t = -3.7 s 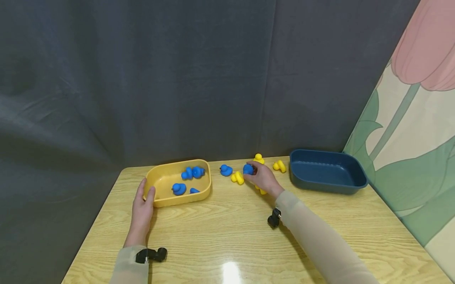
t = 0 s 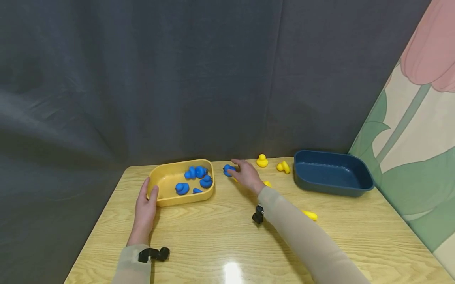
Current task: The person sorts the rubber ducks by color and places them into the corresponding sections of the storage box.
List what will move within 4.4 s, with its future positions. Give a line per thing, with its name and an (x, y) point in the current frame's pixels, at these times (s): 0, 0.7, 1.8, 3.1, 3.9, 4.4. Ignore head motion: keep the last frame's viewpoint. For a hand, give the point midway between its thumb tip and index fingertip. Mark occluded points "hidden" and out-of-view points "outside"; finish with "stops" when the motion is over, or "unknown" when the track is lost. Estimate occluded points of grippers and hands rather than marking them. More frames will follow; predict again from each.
blue rubber duck: (229, 170) (230, 170) (230, 172) (216, 168) (199, 178) (198, 177)
right hand: (234, 165) (233, 167) (234, 172) (221, 167) (203, 176) (202, 176)

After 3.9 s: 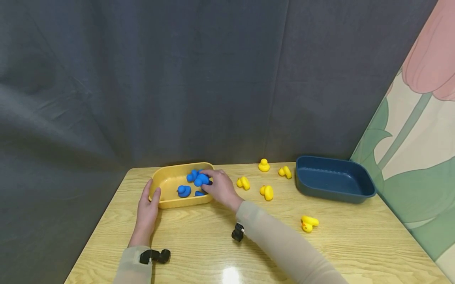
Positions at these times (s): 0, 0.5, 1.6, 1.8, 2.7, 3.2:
right hand: (206, 179) (204, 179) (208, 176) (210, 176) (233, 175) (258, 177)

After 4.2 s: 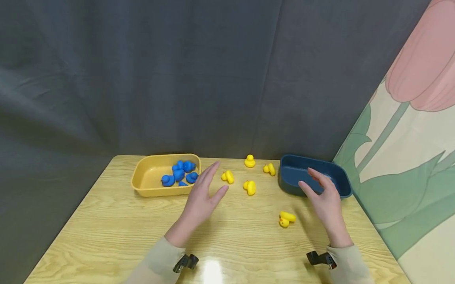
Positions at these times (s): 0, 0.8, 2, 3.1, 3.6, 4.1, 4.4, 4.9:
yellow rubber duck: (287, 219) (287, 219) (287, 218) (287, 201) (286, 179) (290, 174) (292, 174) (291, 167)
left hand: (230, 174) (284, 198) (298, 218) (294, 201) (293, 179) (297, 174) (298, 173) (290, 170)
right hand: (310, 176) (347, 178) (344, 184) stops

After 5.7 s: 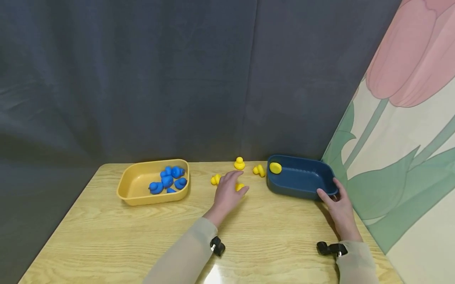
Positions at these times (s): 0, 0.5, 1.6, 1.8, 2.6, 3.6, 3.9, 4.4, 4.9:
yellow rubber duck: (240, 188) (239, 188) (242, 190) (243, 189) (266, 175) (276, 175) (296, 181) stops
left hand: (251, 179) (247, 185) (250, 189) (252, 188) (272, 170) (280, 169) (272, 167) (267, 167) (266, 169)

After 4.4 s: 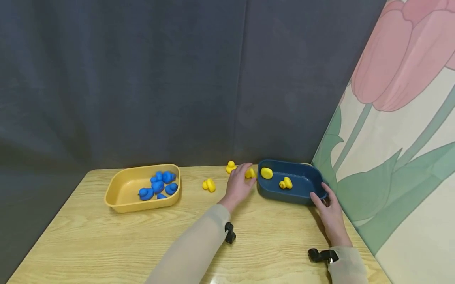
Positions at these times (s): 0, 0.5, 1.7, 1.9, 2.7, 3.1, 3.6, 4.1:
yellow rubber duck: (250, 173) (251, 173) (248, 179) (246, 179) (242, 180) (248, 174) (261, 174) (265, 176)
left hand: (259, 171) (258, 172) (258, 179) (255, 179) (251, 178) (256, 173) (269, 173) (274, 174)

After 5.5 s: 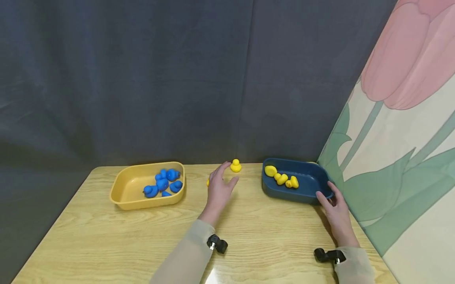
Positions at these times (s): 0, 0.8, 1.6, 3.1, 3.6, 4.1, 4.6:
yellow rubber duck: (208, 183) (212, 182) (213, 182) (229, 177) (241, 176) (258, 182) (260, 185)
dark blue plastic tray: (297, 181) (296, 182) (286, 184) stops
left hand: (240, 170) (219, 176) (220, 177) (234, 173) (247, 173) (264, 178) (271, 180)
right hand: (330, 187) (329, 187) (318, 187) stops

